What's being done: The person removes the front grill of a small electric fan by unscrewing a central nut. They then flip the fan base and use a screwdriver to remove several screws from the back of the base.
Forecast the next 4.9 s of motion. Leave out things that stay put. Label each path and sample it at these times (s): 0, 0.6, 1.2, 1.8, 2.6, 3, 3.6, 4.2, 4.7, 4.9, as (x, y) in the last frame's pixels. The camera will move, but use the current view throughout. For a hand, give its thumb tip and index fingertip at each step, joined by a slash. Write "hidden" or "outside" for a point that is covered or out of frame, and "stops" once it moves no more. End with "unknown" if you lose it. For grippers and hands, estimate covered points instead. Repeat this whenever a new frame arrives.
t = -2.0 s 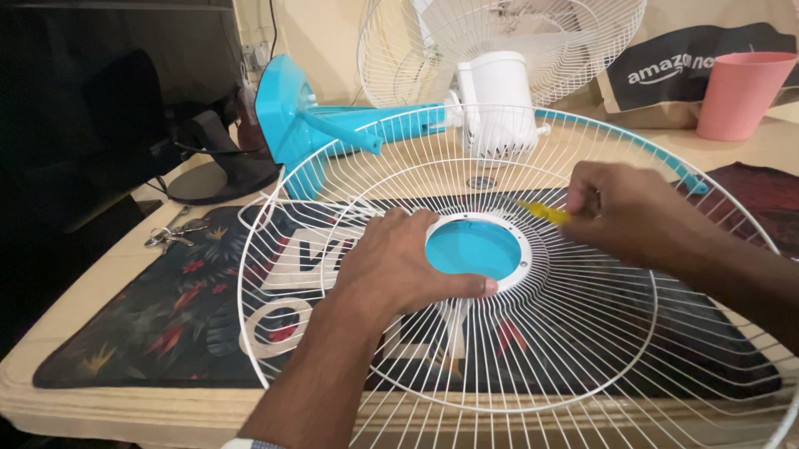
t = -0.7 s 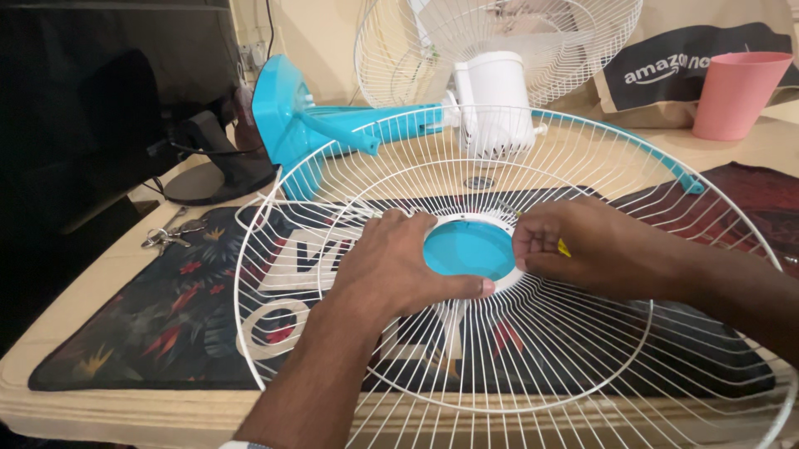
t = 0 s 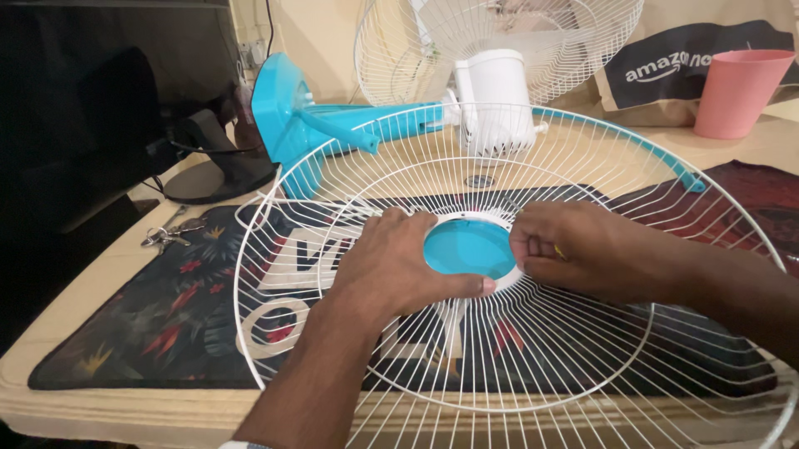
left hand: (486, 302)/(428, 243) (488, 299)/(429, 244) (491, 301)/(433, 240) (492, 295)/(450, 232) (498, 295)/(444, 240) (502, 293)/(446, 239) (488, 298)/(445, 248) (484, 298)/(444, 244) (361, 232)/(327, 203) (300, 247)/(252, 216)
right hand: (516, 273)/(522, 258) (522, 273)/(528, 261) (518, 220)/(519, 222) (719, 172)/(718, 174) (774, 263)/(767, 232) (793, 264)/(776, 232) (789, 160)/(778, 150) (510, 234)/(508, 223) (508, 310)/(498, 286) (502, 312)/(501, 284)

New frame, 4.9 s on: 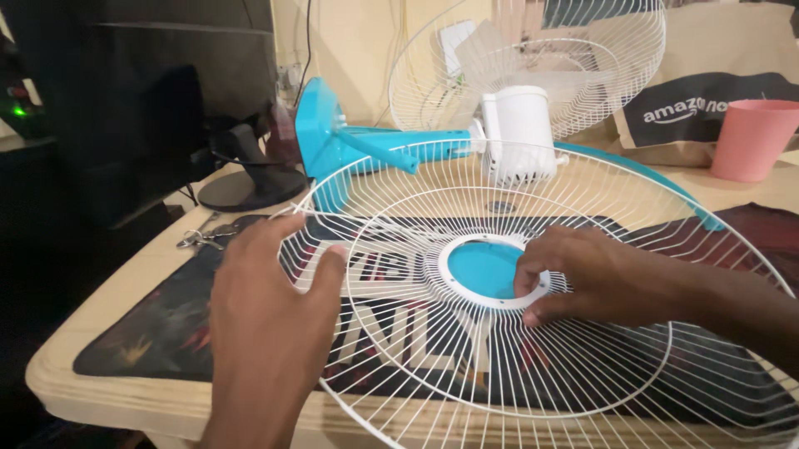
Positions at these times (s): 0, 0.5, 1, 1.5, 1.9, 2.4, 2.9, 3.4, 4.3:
white wire front fan grill: (509, 277) (530, 256) (555, 251) (562, 255) (584, 245) (642, 230) (734, 204) (646, 197) (646, 197)
yellow screwdriver: hidden hidden (619, 227) (620, 234) (739, 169) (717, 397) outside outside (760, 284)
left hand: (336, 251)/(294, 221) (334, 264)/(344, 276) (358, 255)/(382, 261) (361, 265)/(372, 272) (383, 251)/(400, 256) (443, 211)/(452, 230) (534, 152)/(551, 178) (542, 222)/(542, 217) (446, 239)/(451, 230)
right hand: (519, 327)/(518, 300) (547, 310)/(544, 282) (632, 258)/(630, 240) (640, 254)/(634, 222) (737, 213)/(741, 197) outside/(682, 380) (780, 389)/outside (783, 340)/outside (713, 308)/(745, 282)

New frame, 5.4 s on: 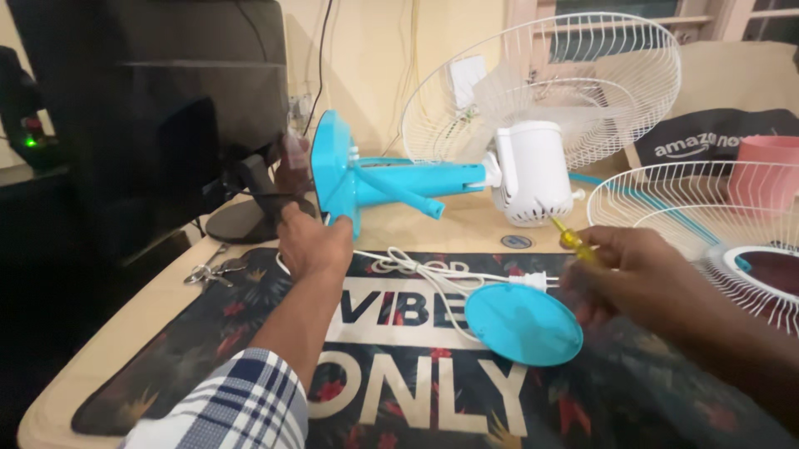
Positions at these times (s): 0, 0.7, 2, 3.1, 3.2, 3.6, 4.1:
yellow screwdriver: (574, 242) (548, 248) (582, 198) (636, 223) (634, 210) (675, 175) outside
blue and white table fan with black-bottomed base: (409, 181) (421, 188) (428, 227) (450, 238) (456, 237) (482, 217) (547, 196)
left hand: (342, 220)/(291, 204) (372, 226)/(340, 225) (490, 330)/(450, 314) (362, 225)/(355, 234) (369, 224)/(362, 236) (408, 193)/(380, 199) (427, 182)/(436, 185)
right hand: (575, 270)/(569, 266) (541, 266)/(548, 257) (489, 240)/(546, 202) (570, 247)/(582, 255) (576, 214)/(574, 228) (609, 175)/(577, 213) (722, 196)/(667, 199)

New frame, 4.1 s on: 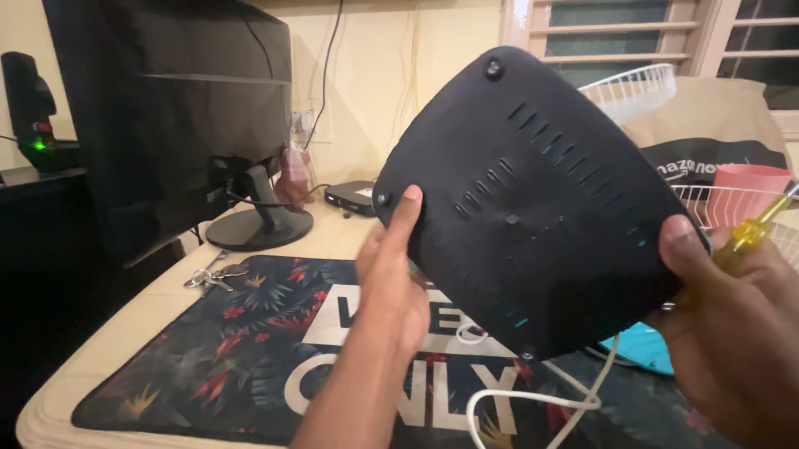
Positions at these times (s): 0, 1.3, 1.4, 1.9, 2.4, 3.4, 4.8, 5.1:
yellow screwdriver: (747, 234) (669, 284) (670, 288) (713, 271) (730, 247) (633, 194) (679, 206) (709, 191)
blue and white table fan with black-bottomed base: (524, 206) (529, 213) (533, 217) (558, 239) (566, 240) (570, 236) (553, 231) (562, 236)
left hand: (412, 190)/(420, 194) (490, 182)/(473, 179) (500, 185)/(481, 184) (524, 201)/(503, 198) (532, 207)/(501, 203) (545, 184)/(495, 112) (527, 179)/(475, 146) (539, 176)/(488, 136)
right hand: (677, 209)/(631, 210) (620, 281)/(611, 281) (623, 294)/(623, 304) (685, 294)/(690, 309) (715, 264)/(704, 259) (682, 195)/(664, 193) (680, 195)/(663, 200) (719, 215)/(721, 205)

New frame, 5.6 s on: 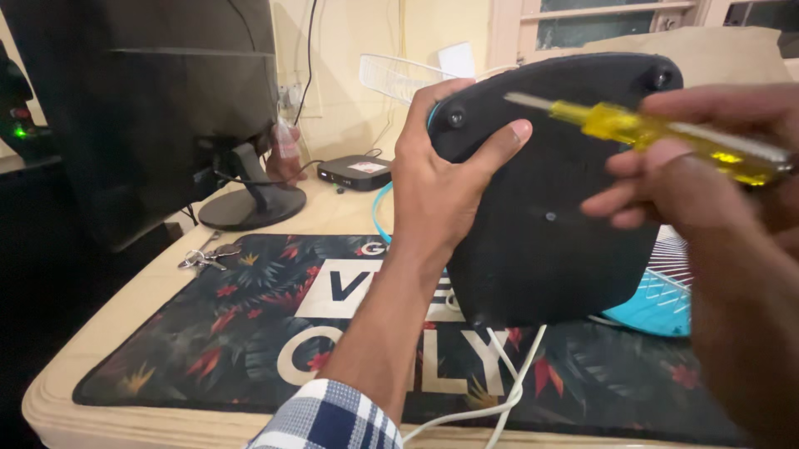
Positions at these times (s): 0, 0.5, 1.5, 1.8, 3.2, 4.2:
yellow screwdriver: (630, 127) (566, 146) (552, 144) (546, 148) (547, 133) (517, 147)
blue and white table fan with black-bottomed base: (552, 196) (539, 199) (541, 200) (539, 202) (537, 201) (510, 204)
left hand: (525, 129)/(476, 87) (526, 137)/(477, 91) (523, 137)/(480, 85) (521, 137)/(478, 88) (529, 138)/(477, 92) (517, 146)/(479, 93)
right hand: (689, 152)/(673, 120) (605, 139)/(592, 133) (570, 155)/(573, 129) (562, 161)/(574, 129) (572, 125)/(546, 157) (519, 162)/(523, 135)

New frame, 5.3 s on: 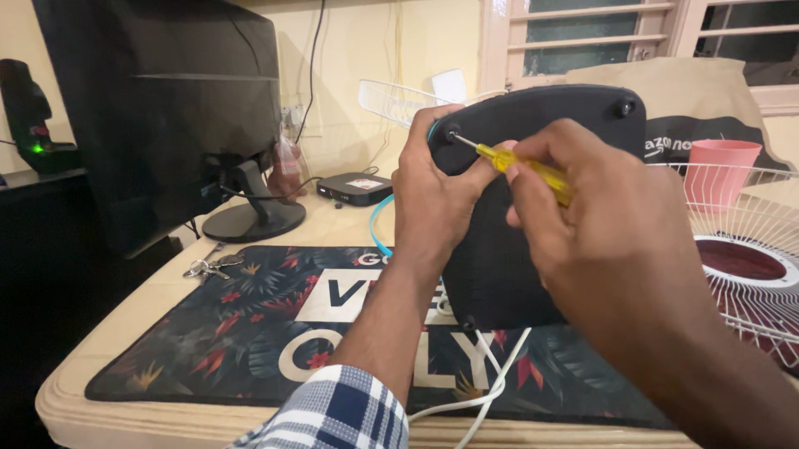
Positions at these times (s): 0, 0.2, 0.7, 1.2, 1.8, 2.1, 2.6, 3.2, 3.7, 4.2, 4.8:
yellow screwdriver: (514, 163) (514, 164) (514, 190) (510, 168) (528, 173) (516, 173) (489, 164) (513, 164) (505, 181) (530, 158) (530, 167)
blue and white table fan with black-bottomed base: (499, 212) (501, 214) (498, 237) (497, 223) (504, 223) (499, 222) (501, 222) (503, 224) (500, 233) (523, 207) (500, 218)
left hand: (510, 147)/(464, 113) (504, 151)/(464, 113) (501, 160)/(470, 110) (495, 151)/(463, 111) (503, 154)/(464, 110) (513, 148)/(464, 113) (513, 153)/(464, 117) (498, 162)/(458, 114) (518, 149)/(460, 116) (509, 157)/(463, 114) (501, 155)/(459, 115)
right hand: (519, 178)/(523, 162) (517, 181)/(522, 156) (479, 195)/(491, 172) (502, 192)/(505, 168) (506, 174)/(509, 161) (510, 185)/(524, 172) (502, 178)/(508, 184) (503, 171)/(508, 156) (514, 214)/(506, 214) (537, 169)/(523, 144) (528, 177)/(514, 150)

